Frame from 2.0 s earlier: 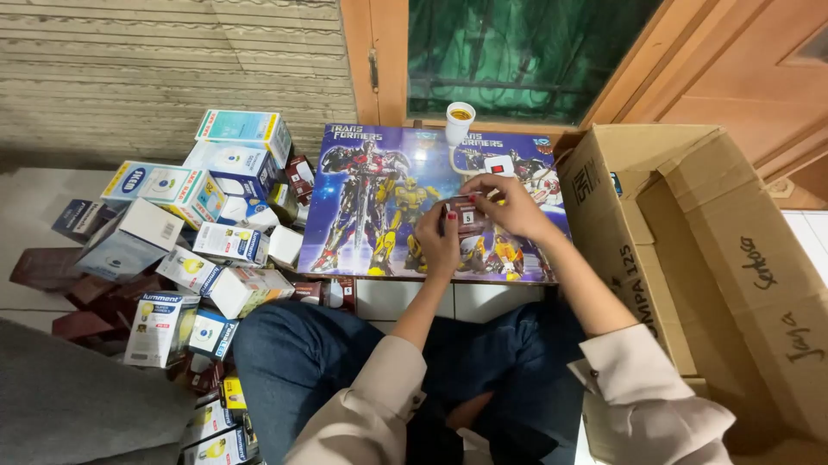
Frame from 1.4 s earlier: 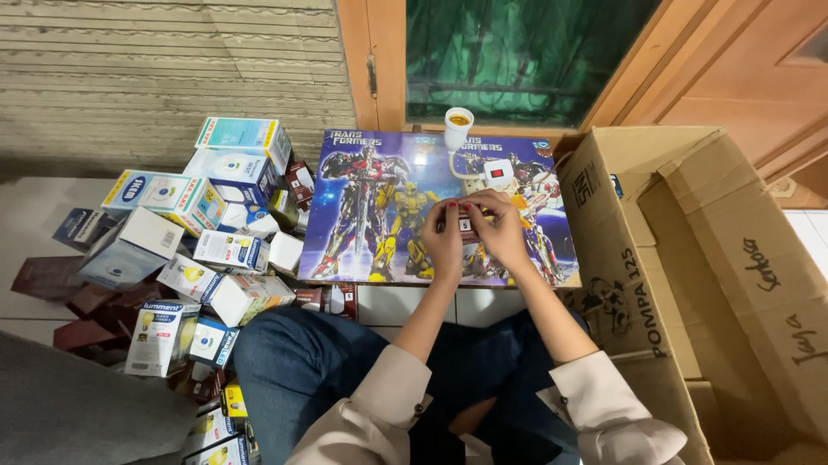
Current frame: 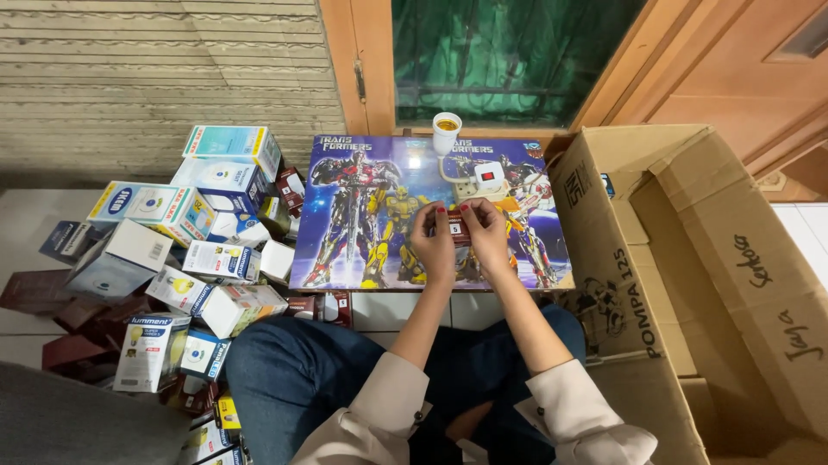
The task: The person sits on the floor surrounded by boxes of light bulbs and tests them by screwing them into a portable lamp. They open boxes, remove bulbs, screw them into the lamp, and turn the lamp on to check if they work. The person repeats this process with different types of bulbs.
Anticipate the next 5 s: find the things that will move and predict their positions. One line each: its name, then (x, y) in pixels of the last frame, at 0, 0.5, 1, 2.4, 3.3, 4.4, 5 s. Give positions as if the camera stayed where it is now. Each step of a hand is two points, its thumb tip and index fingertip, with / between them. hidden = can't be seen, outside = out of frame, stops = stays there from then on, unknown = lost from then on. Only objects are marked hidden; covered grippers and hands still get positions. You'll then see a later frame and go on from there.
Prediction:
small maroon bulb box: (454, 226) (458, 221) (458, 224) (447, 255) (440, 255) (710, 195) (646, 190)
left hand: (441, 208)/(444, 204) (441, 205)/(449, 196) (448, 201)/(448, 196) (426, 229)/(426, 210) (416, 236)/(420, 220) (681, 192)/(669, 160) (648, 195)/(665, 181)
right hand: (461, 208)/(456, 209) (466, 201)/(454, 200) (470, 200)/(456, 199) (459, 231)/(447, 214) (446, 241)/(448, 223) (700, 185)/(698, 164) (633, 209)/(643, 181)

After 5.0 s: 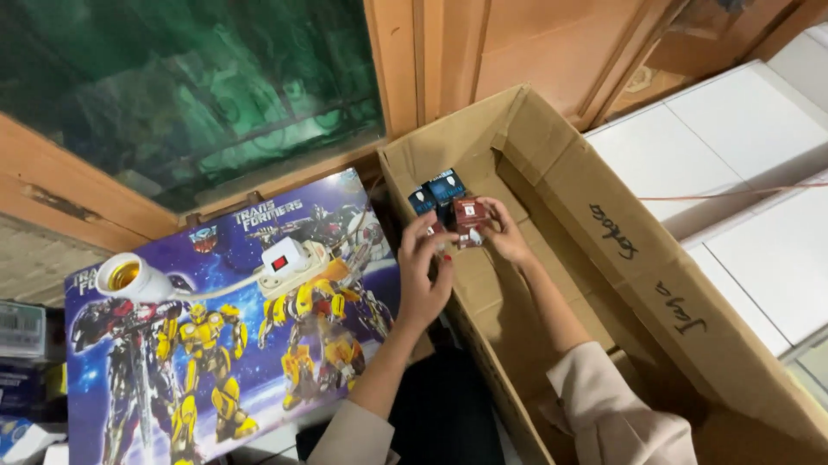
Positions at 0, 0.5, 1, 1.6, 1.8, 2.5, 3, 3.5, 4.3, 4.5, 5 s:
small maroon bulb box: (471, 218) (457, 214) (457, 214) (450, 225) (450, 225) hidden hidden hidden hidden hidden hidden
left hand: (449, 256)/(458, 237) (451, 255)/(457, 263) (451, 254)/(458, 263) (450, 264)/(460, 259) (434, 291)/(436, 274) (208, 458)/(176, 431) (197, 459)/(195, 434) outside (190, 453)/(160, 430) (153, 457)/(121, 437) outside/(107, 464)
right hand: (477, 229)/(475, 196) (466, 231)/(460, 202) (472, 230)/(477, 196) (505, 207)/(503, 187) (463, 225)/(456, 204) outside/(226, 438) outside/(221, 426) outside/(198, 440) outside outside outside

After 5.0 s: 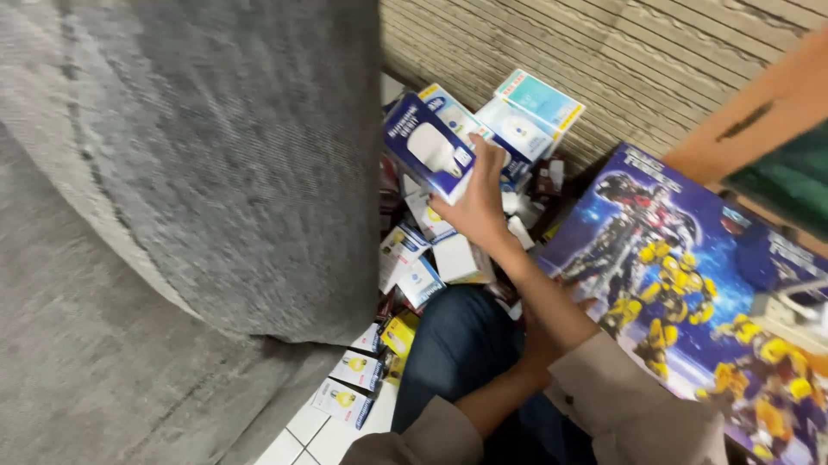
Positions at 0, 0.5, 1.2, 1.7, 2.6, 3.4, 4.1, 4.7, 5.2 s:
blue Sunsonic bulb box: (430, 146) (681, 293) (764, 368) (758, 373) (752, 384) (754, 383) (740, 404) stops
left hand: (566, 320)/(562, 291) (590, 339)/(595, 327) (748, 391)/(734, 324) (748, 415)/(728, 330) (736, 430)/(731, 340) (747, 429)/(731, 339) (746, 394)/(744, 346) stops
right hand: (439, 195)/(471, 135) (647, 341)/(733, 321) (791, 420)/(817, 396) (771, 416)/(796, 384) (822, 386)/(815, 372) (825, 384)/(789, 353) (823, 343)/(770, 349) (826, 339)/(772, 349) (807, 341)/(771, 352)

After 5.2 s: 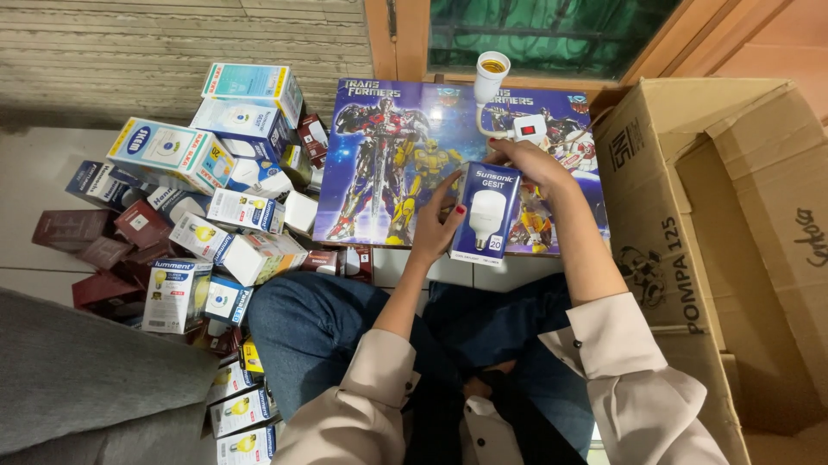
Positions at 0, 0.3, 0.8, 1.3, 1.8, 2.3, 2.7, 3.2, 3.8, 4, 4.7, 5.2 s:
blue Sunsonic bulb box: (485, 213) (486, 214) (486, 214) (470, 194) (474, 196) (482, 201) (484, 198) (487, 187) (489, 190) (489, 188) (500, 187) (488, 197)
left hand: (465, 206)/(460, 172) (466, 206)/(461, 173) (468, 207)/(459, 173) (482, 228)/(449, 172) (486, 231)/(452, 173) (488, 239)/(459, 178) (487, 227)/(456, 173) (486, 208)/(483, 169) (499, 214)/(458, 178) (501, 219)/(464, 173) (489, 213)/(500, 185) (488, 223)/(439, 179)
right hand: (489, 142)/(486, 164) (489, 143)/(485, 164) (493, 142)/(485, 161) (473, 172)/(466, 160) (476, 173)/(478, 157) (487, 162)/(479, 157) (495, 215)/(493, 201) (484, 209)/(501, 179) (492, 210)/(499, 202) (490, 211)/(496, 198) (493, 217)/(543, 181) (522, 199)/(540, 190)

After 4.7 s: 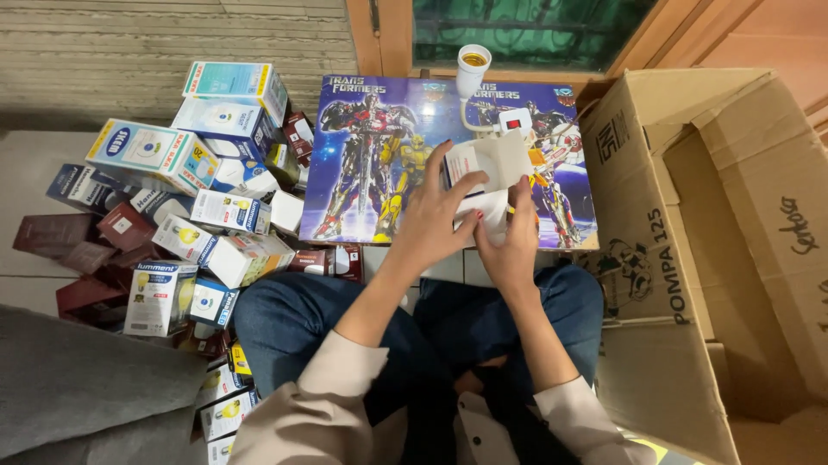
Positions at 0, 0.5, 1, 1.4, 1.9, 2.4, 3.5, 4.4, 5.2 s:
blue Sunsonic bulb box: (485, 185) (474, 196) (467, 203) (468, 206) (477, 209) (461, 198) (377, 117) stops
large white LED bulb: hidden (472, 176) (471, 176) (474, 174) (491, 158) (563, 154) (484, 154) outside (481, 13)
white gooseneck lamp socket with switch: (471, 72) (471, 72) (471, 72) (471, 72) (471, 72) (471, 72) (471, 72) (471, 79) (465, 91)
left hand: (474, 212)/(484, 182) (474, 221)/(424, 178) (482, 226)/(431, 183) (490, 238)/(426, 171) (479, 231)/(448, 168) (461, 233)/(430, 184) (379, 167)/(330, 143) (474, 140)/(457, 111) (462, 143)/(467, 126)
right hand: (479, 215)/(527, 177) (507, 196)/(525, 187) (469, 190)/(492, 155) (462, 201)/(499, 160) (488, 187)/(496, 116) (601, 121)/(559, 113) (531, 104)/(480, 111) outside (518, 32)/outside

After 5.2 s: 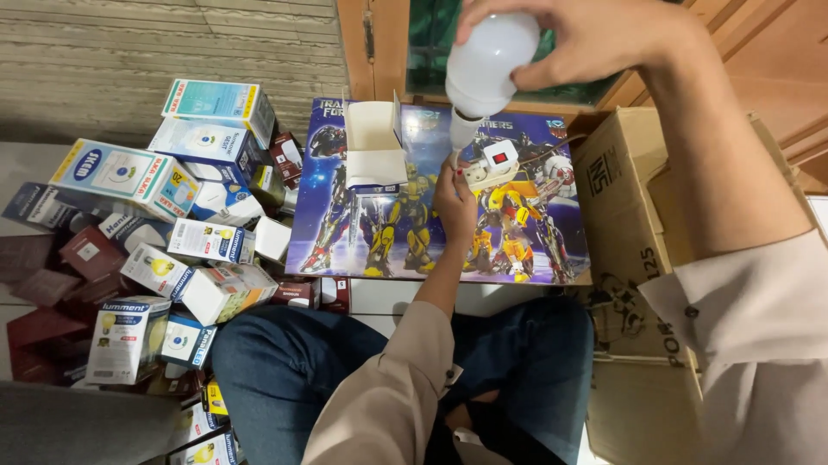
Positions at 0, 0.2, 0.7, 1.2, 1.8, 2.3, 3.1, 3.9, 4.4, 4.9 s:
large white LED bulb: (489, 62) (471, 72) stops
left hand: (458, 177)/(464, 161) (458, 178)/(459, 156) (458, 175)/(460, 157) (471, 160)/(439, 131) (471, 146)/(446, 124) (465, 148)/(444, 123) stops
right hand: (527, 83)/(462, 38) (491, 91)/(441, 36) (452, 47)/(485, 4) (468, 81)/(471, 15) (484, 97)/(492, 20) (439, 63)/(511, 21) (464, 74)/(477, 16) (458, 76)/(485, 11) (474, 91)/(474, 0) (467, 91)/(471, 10)

